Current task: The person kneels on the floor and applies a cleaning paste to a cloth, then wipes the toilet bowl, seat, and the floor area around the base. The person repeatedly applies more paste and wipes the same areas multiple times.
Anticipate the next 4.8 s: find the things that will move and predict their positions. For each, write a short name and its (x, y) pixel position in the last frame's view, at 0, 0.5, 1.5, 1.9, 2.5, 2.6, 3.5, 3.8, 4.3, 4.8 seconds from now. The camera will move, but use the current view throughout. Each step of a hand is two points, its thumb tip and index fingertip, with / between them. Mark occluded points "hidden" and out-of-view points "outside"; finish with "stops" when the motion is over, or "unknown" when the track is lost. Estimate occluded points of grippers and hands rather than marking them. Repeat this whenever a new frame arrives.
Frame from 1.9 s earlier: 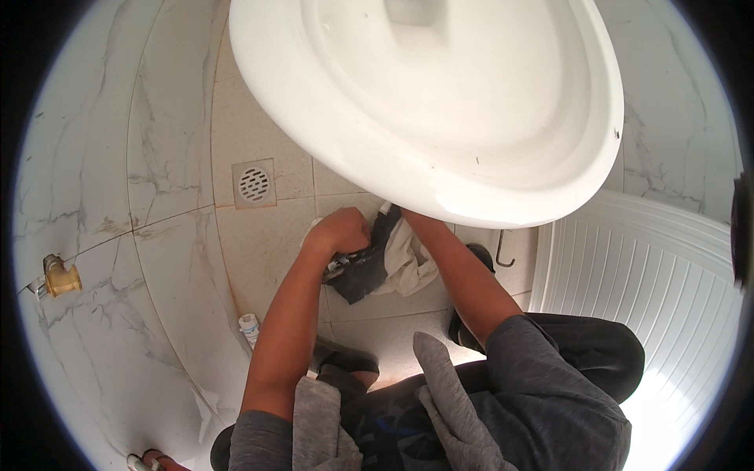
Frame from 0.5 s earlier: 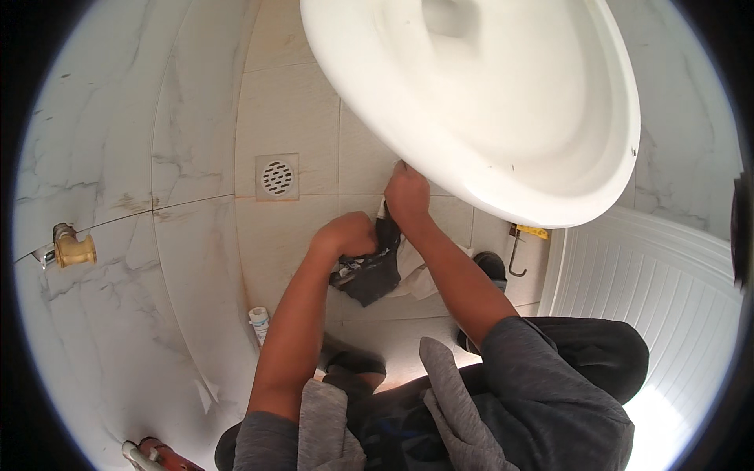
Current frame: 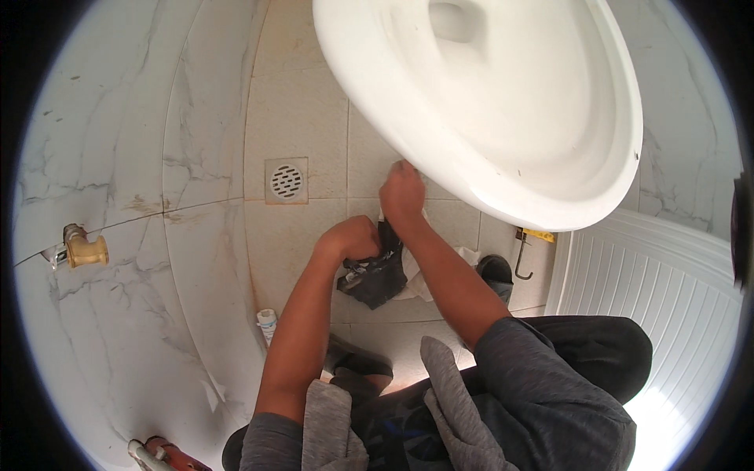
black and white rag: (389, 271) (389, 260) (385, 268) (371, 263) (388, 254) (388, 254) (333, 280) (293, 322) hidden hidden
left hand: (372, 251)/(372, 248) (366, 253)/(366, 249) (365, 248)/(368, 245) (326, 255)/(325, 251) (271, 182)/(300, 174) (235, 193)/(278, 165) (162, 210)/(236, 141) (81, 182)/(194, 125) unknown
right hand: (393, 174)/(392, 170) (413, 180)/(412, 172) (396, 169)/(394, 156) (347, 213)/(344, 210) (411, 237)/(413, 231) (410, 230)/(413, 216) (353, 274)/(331, 258) (311, 336)/(297, 299) unknown

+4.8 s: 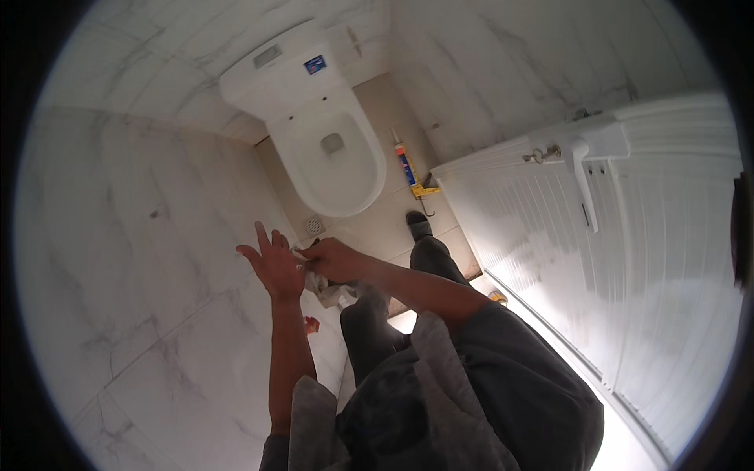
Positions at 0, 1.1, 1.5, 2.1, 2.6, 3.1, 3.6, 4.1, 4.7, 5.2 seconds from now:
black and white rag: (330, 286) (312, 255) (362, 211) (407, 229) (442, 278) (432, 384) (418, 389) (463, 357) (477, 365) (477, 365)
left hand: (237, 247)/(266, 215) (175, 283)/(229, 213) (221, 181)/(303, 153) (464, 175)/(516, 201) (514, 222)/(492, 205) (480, 264)/(469, 247) (528, 336)/(521, 324) (553, 393)/(551, 379) (478, 412)/(474, 400) (456, 453)/(458, 448)
right hand: (311, 266)/(297, 257) (292, 252)/(261, 255) (363, 254)/(343, 263) (501, 308)/(500, 291) (506, 357)/(507, 343) (456, 436)/(453, 433) (443, 449)/(447, 446) (487, 426)/(488, 424) (415, 468)/(416, 465) (348, 464)/(346, 461)

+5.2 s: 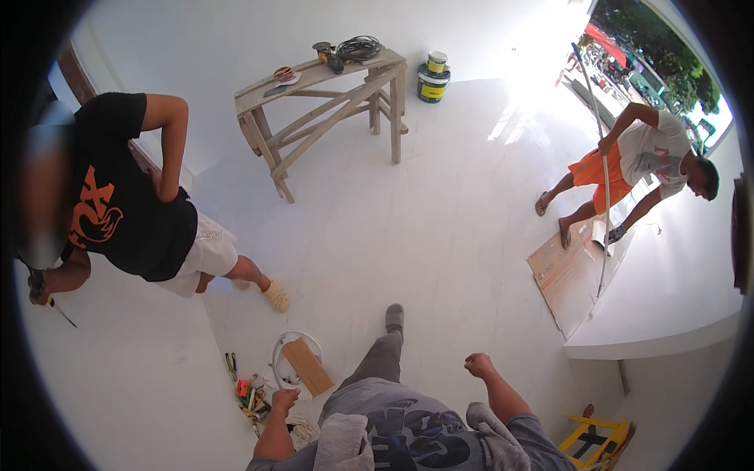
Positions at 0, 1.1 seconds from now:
left hand: (300, 390)/(298, 393) (349, 216)/(347, 226)
right hand: (466, 365)/(467, 361) (467, 65)/(467, 73)

